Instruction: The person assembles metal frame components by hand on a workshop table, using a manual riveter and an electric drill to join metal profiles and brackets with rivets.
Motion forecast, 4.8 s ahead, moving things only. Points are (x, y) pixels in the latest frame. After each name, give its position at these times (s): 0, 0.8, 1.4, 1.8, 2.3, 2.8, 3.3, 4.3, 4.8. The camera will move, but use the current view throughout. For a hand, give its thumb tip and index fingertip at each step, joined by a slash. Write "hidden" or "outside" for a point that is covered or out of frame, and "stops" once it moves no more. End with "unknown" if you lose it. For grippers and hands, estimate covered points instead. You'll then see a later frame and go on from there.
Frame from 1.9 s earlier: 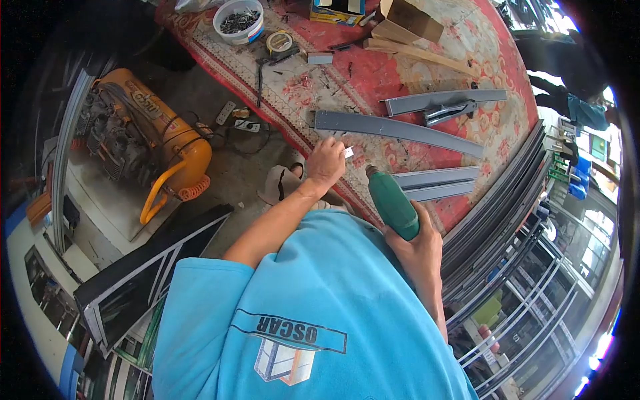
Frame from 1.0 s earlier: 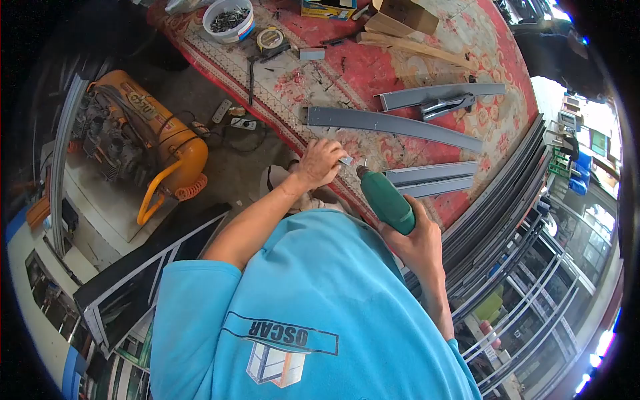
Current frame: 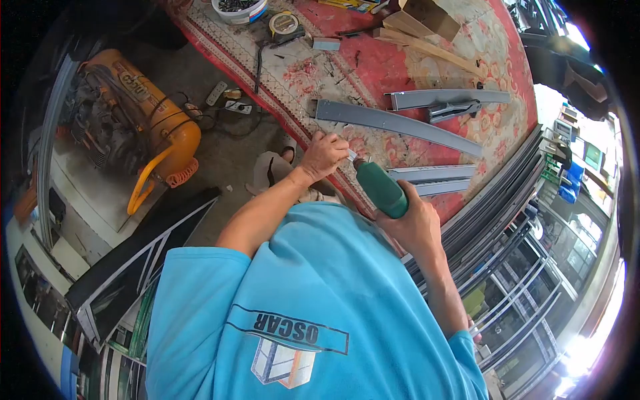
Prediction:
green electric drill: (381, 189) (376, 183) (376, 179) (378, 179) (380, 187) (384, 200) (392, 203) (408, 212) (453, 239)
small silver metal bracket: (352, 155) (350, 156) (350, 155) (351, 155) (351, 157) (352, 163) (354, 171) (344, 175) (345, 160)
left hand: (344, 160)/(345, 157) (344, 160)/(345, 156) (343, 160)/(344, 160) (343, 157)/(343, 160) (341, 157)/(341, 160) (340, 157)/(340, 161) (345, 165)/(342, 168) (332, 167)/(331, 169) (338, 164)/(338, 158)
right hand: (383, 214)/(402, 182) (389, 208)/(394, 169) (384, 206)/(394, 168) (383, 204)/(398, 172) (382, 209)/(397, 184) (387, 227)/(403, 197) (396, 225)/(406, 204) (413, 234)/(419, 217) (444, 254)/(454, 247)

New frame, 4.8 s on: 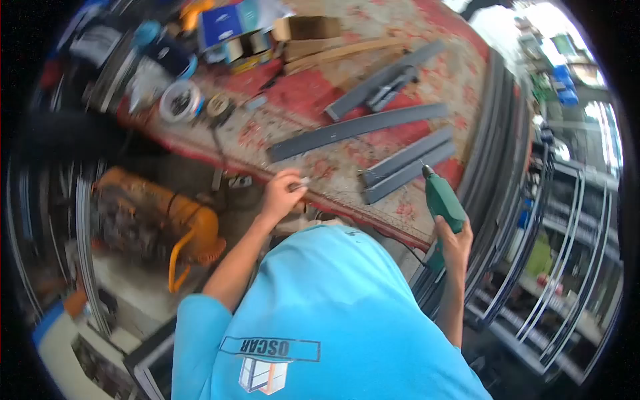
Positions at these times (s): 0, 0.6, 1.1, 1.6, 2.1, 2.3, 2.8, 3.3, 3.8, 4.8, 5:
green electric drill: (443, 201) (432, 203) (426, 203) (423, 203) stops
small silver metal bracket: (303, 182) (303, 190) (293, 211) hidden hidden hidden hidden hidden (322, 165) stops
black hand riveter: (392, 88) (392, 88) (392, 88) (394, 86) (409, 93) (445, 122) (426, 171) (403, 218) (380, 259) (362, 195) (364, 185)
left hand: (303, 188)/(302, 183) (308, 189)/(304, 191) (298, 207)/(294, 208) (287, 184)/(288, 173) (328, 167)/(329, 157) (335, 122)/(335, 116) (306, 35)/(305, 39) (307, 39)/(307, 38) (294, 42)/(293, 41) (335, 125)/(337, 129) (327, 120)/(329, 124)
right hand: (438, 219)/(449, 207) (414, 213)/(442, 210) (415, 214)/(436, 206) (388, 87)/(406, 87) (405, 81)/(405, 81) (437, 111)/(434, 119) (382, 258)/(384, 259) (367, 271)/(369, 269) (377, 268)/(377, 256) (363, 207)/(361, 197) (360, 202)/(352, 188)

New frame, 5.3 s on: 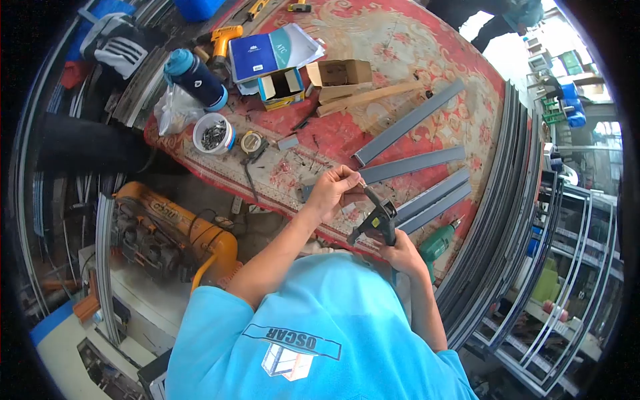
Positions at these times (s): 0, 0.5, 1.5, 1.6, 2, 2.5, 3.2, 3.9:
small silver metal bracket: (349, 208) (349, 208) (298, 196) (298, 193) (302, 198) (294, 198) (302, 199) (304, 193)
black hand riveter: (386, 228) (392, 232) (362, 221) (354, 217) (348, 207) (355, 208) (352, 208) (346, 213)
long grey metal profile: (390, 169) (390, 169) (380, 172) (380, 172) (381, 171) (377, 175) (377, 175) (383, 171)
left hand: (357, 175)/(356, 178) (338, 170)/(337, 171) (297, 197)/(292, 198) (299, 195)/(296, 197) (303, 198)/(299, 192) (295, 202)/(289, 198) (301, 201)/(295, 193) (306, 193)/(301, 196)
right hand: (383, 249)/(371, 232) (382, 243)/(387, 242) (358, 234)/(365, 229) (351, 230)/(359, 223) (346, 219)/(356, 214) (350, 218)/(357, 215) (348, 218)/(355, 214) (346, 225)/(352, 219)

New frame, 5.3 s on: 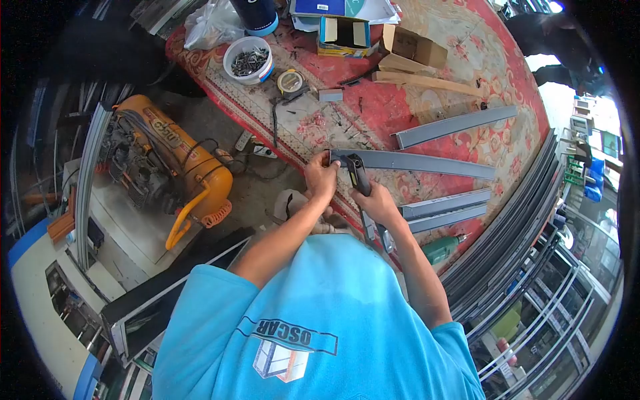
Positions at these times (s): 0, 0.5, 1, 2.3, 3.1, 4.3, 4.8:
black hand riveter: (361, 182) (355, 175) (352, 170) (350, 179) (350, 179) (350, 185) (351, 184)
long grey metal profile: (416, 162) (416, 163) (417, 161) (431, 165) stops

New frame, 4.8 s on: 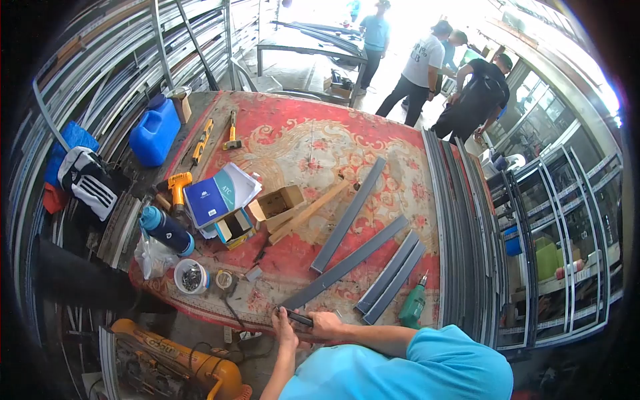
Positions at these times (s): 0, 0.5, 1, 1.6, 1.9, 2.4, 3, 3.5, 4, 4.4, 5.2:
black hand riveter: (303, 320) (305, 318) (303, 317) (331, 309) (357, 317) (366, 321) (371, 332) (366, 329) (354, 319) (356, 317) (345, 317)
left hand: (281, 308)/(282, 307) (283, 308)/(282, 306) (285, 307)/(284, 306) (293, 310)/(279, 305) (290, 310)/(280, 307) (288, 317)/(278, 309) (288, 287)/(284, 281) (293, 280)/(289, 278) (311, 284)/(315, 284) (314, 277)/(317, 275) (310, 280)/(311, 278)
right hand: (308, 330)/(313, 322) (312, 328)/(311, 316) (302, 326)/(309, 317) (333, 324)/(344, 316) (356, 332)/(366, 328) (370, 333)/(374, 328) (375, 343)/(376, 332) (373, 341)/(368, 327) (361, 332)/(359, 322) (362, 331)/(358, 319) (356, 337)/(345, 315)

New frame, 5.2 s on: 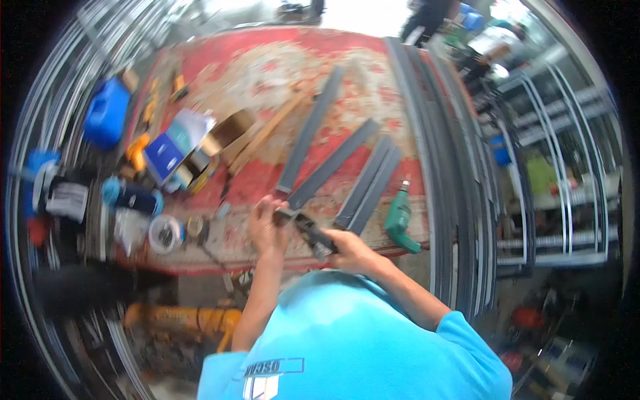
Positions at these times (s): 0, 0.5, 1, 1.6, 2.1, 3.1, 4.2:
black hand riveter: (314, 235) (314, 237) (283, 251) (277, 249) (272, 245) (286, 251) (288, 256)
long grey metal profile: (332, 164) (332, 164) (323, 180) (326, 179) (322, 181) (318, 179) (317, 177)
left hand: (265, 199)/(267, 198) (264, 216)/(275, 217) (271, 248)/(262, 250) (267, 247)/(262, 251) (269, 251)/(265, 251) (254, 238)/(267, 242) (244, 242)/(265, 241)
right hand: (331, 256)/(314, 233) (317, 253)/(310, 241) (275, 247)/(287, 245) (273, 251)/(284, 245) (275, 257)/(285, 246) (306, 257)/(304, 245) (316, 270)/(316, 260)

